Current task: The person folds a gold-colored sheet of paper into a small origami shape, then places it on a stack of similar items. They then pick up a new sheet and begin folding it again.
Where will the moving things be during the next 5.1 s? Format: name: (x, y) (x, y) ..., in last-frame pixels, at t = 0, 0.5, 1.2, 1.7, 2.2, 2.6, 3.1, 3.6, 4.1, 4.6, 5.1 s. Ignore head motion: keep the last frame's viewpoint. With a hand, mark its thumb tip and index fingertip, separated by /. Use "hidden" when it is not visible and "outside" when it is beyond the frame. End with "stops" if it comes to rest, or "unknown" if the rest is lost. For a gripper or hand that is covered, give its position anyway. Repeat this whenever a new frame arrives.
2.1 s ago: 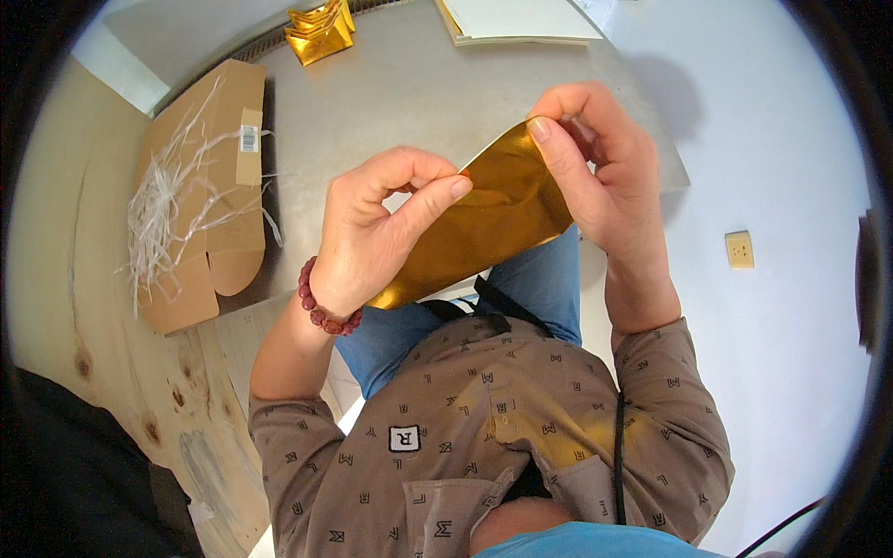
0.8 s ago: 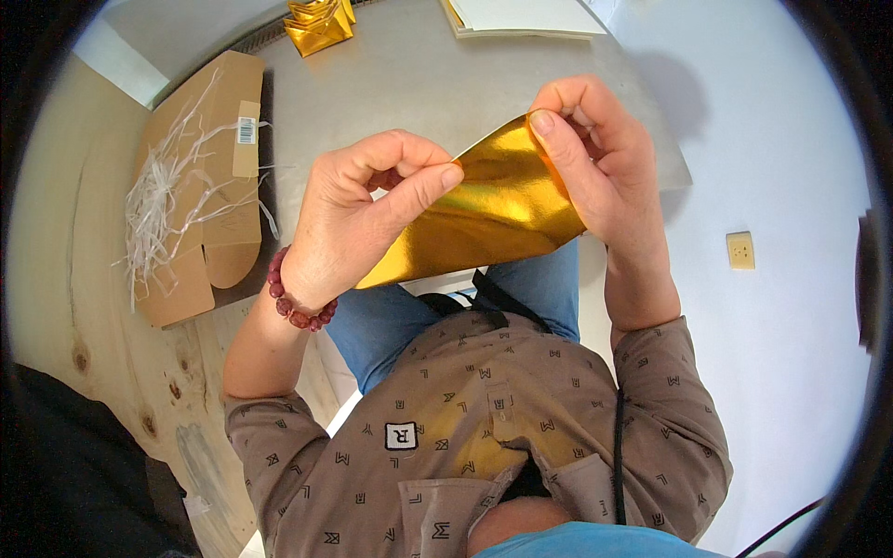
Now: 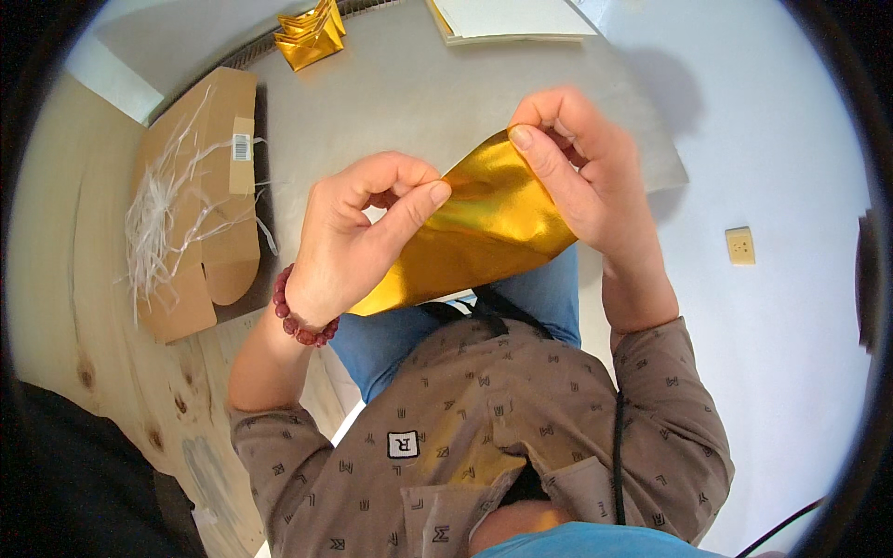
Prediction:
gold foil paper sheet: (463, 234) (469, 234) (415, 187) (408, 167) (421, 158) (449, 184) (473, 188) (471, 170) (457, 170) (457, 168) (465, 165)
left hand: (440, 195)/(435, 196) (437, 199)/(432, 199) (418, 212)/(424, 197) (405, 217)/(418, 199) (397, 218)/(417, 210) (425, 191)/(424, 177) (415, 189)/(415, 177) (359, 186)/(354, 175) (347, 181)/(344, 172) (335, 179)/(333, 169) (333, 180)/(338, 171)
right hand: (515, 137)/(517, 132) (519, 146)/(521, 135) (530, 164)/(532, 153) (537, 175)/(545, 173) (546, 202)/(566, 217) (541, 159)/(531, 151) (582, 118)/(574, 100) (635, 98)/(627, 82) (628, 102)/(617, 82) (614, 91)/(605, 80) (615, 98)/(608, 87)

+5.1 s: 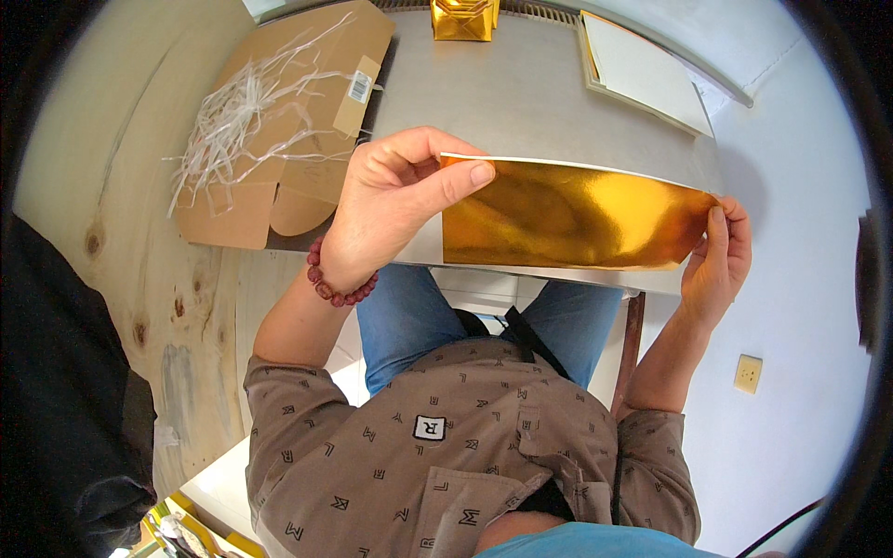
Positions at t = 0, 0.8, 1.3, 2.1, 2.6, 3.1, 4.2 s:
gold foil paper sheet: (586, 215) (553, 209) (546, 214) (549, 217) stops
left hand: (478, 174)/(484, 166) (477, 160)/(473, 163) (484, 180)/(487, 169) (522, 197)/(532, 190) (562, 224)/(553, 190) (548, 253)/(559, 183) (545, 254)/(556, 182)
right hand: (717, 211)/(715, 200) (655, 188)/(651, 184) (631, 193)/(634, 176) (594, 210)/(621, 199) (568, 238)/(621, 191) (569, 253)/(620, 195) (563, 218)/(571, 177)

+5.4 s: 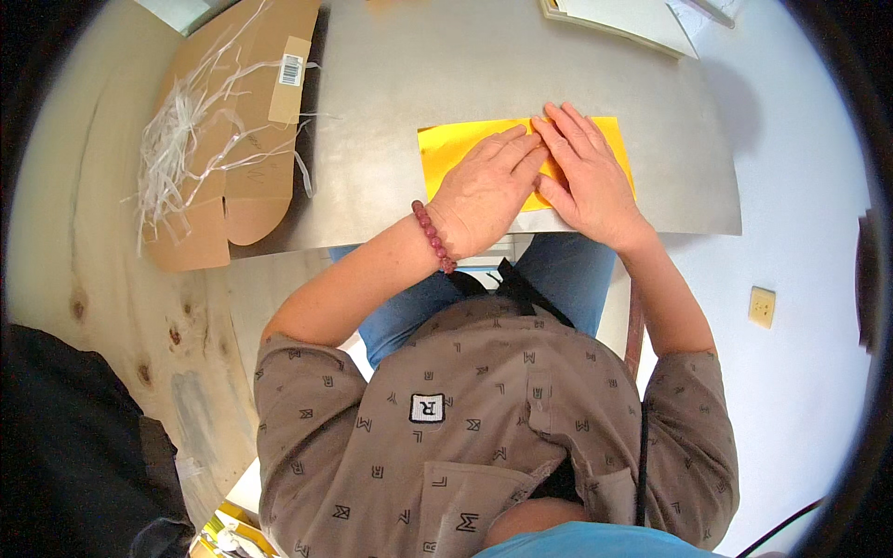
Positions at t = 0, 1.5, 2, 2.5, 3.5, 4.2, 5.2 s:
left hand: (530, 190)/(544, 147) (463, 219)/(469, 156) (462, 216)/(465, 151) (457, 230)/(455, 173) (436, 200)/(440, 149) (458, 257)/(469, 194) (471, 265)/(474, 189)
right hand: (534, 174)/(542, 120) (523, 213)/(562, 122) (631, 197)/(675, 138) (495, 240)/(495, 202) (516, 188)/(510, 150) (520, 189)/(507, 164) (532, 185)/(516, 159)

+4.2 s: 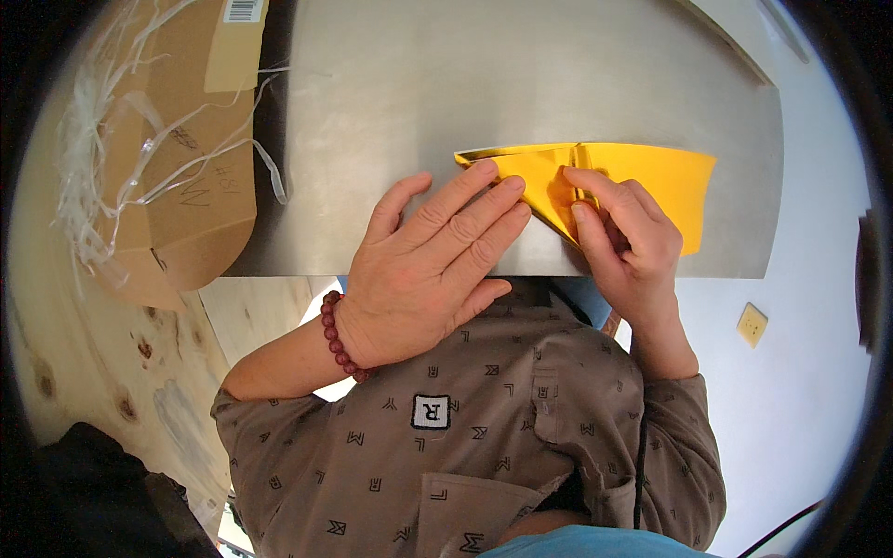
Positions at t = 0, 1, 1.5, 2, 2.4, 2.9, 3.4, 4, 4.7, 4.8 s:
gold foil paper sheet: (600, 193) (602, 192) (606, 190) (609, 190) (606, 190) (610, 188) (613, 187) stops
left hand: (489, 283)/(518, 209) (504, 294)/(523, 201) (492, 293)/(516, 196) (496, 289)/(498, 180) (493, 284)/(495, 178) unknown
right hand: (579, 206)/(573, 174) (593, 202)/(584, 166) (586, 205)/(580, 169) (585, 204)/(580, 167) (581, 203)/(577, 166) (580, 200)/(577, 159) (582, 200)/(579, 161) (597, 202)/(587, 157) (555, 262)/(554, 211) (572, 271)/(569, 224)

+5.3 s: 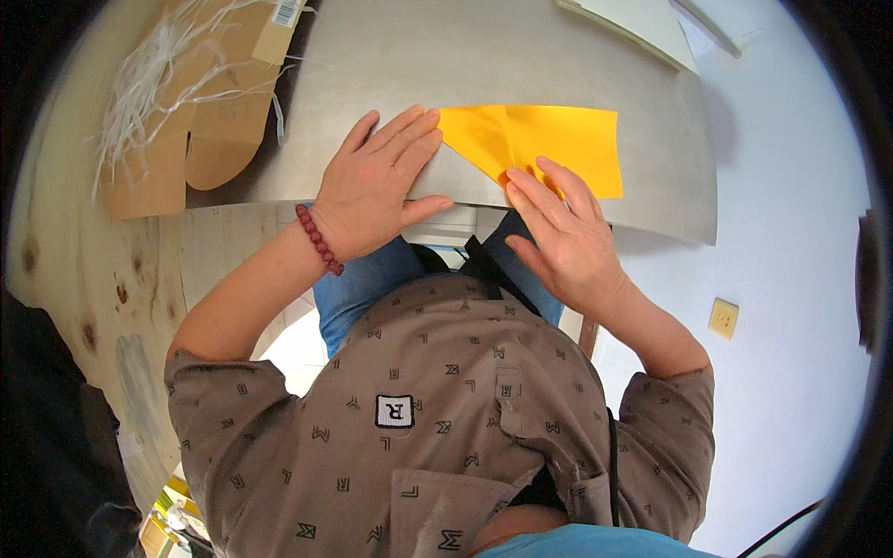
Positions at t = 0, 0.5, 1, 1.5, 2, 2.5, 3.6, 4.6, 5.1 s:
gold foil paper sheet: (536, 145) (536, 145) (537, 143) (534, 97) (548, 137) (572, 147) (558, 148) stops
left hand: (440, 200)/(439, 132) (444, 196)/(440, 134) (441, 196)/(438, 131) (480, 241)/(508, 196) (642, 226)/(656, 207) (558, 168)/(559, 157) (497, 176)/(527, 131) (490, 219)/(523, 149) (491, 207)/(514, 164)
right hand: (518, 238)/(511, 189) (494, 165)/(465, 138) (541, 230)/(522, 187) (583, 155)/(581, 123) (573, 125)/(573, 112) (577, 136)/(577, 111) (542, 176)/(557, 129) (535, 205)/(545, 181) (528, 213)/(541, 184)

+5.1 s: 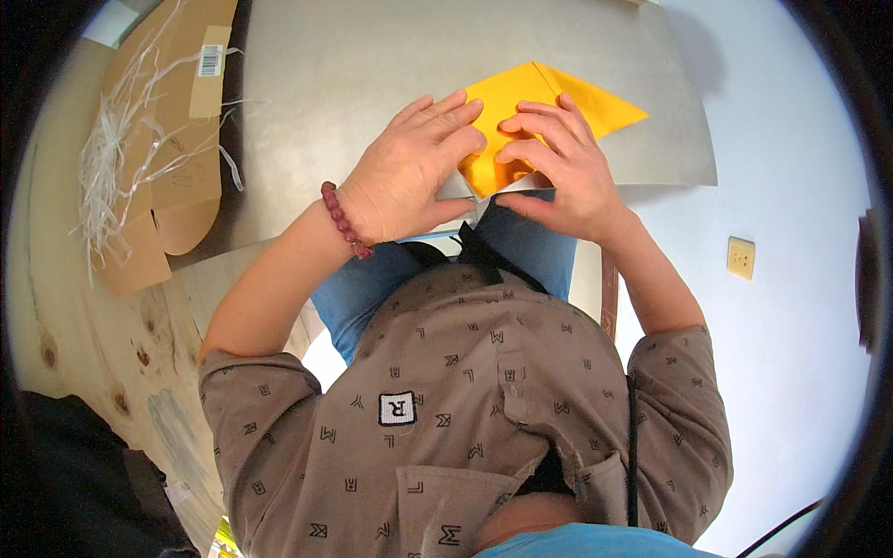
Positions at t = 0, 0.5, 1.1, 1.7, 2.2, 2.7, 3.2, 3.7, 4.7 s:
gold foil paper sheet: (527, 119) (527, 116) (536, 101) (537, 102) (540, 102) (536, 105) stops
left hand: (466, 196)/(476, 147) (470, 167)/(469, 137) (476, 132)/(469, 120) (478, 117)/(471, 104) (471, 126)/(480, 103) (474, 169)/(493, 125) (479, 226)/(492, 145) (483, 231)/(488, 142) (481, 236)/(486, 141)
right hand: (505, 193)/(511, 161) (512, 178)/(519, 158) (518, 143)/(523, 136) (525, 127)/(537, 127) (522, 114)/(537, 117) (523, 114)/(544, 119) (534, 117)/(550, 122) (542, 121)/(557, 125) (542, 117)/(557, 123)

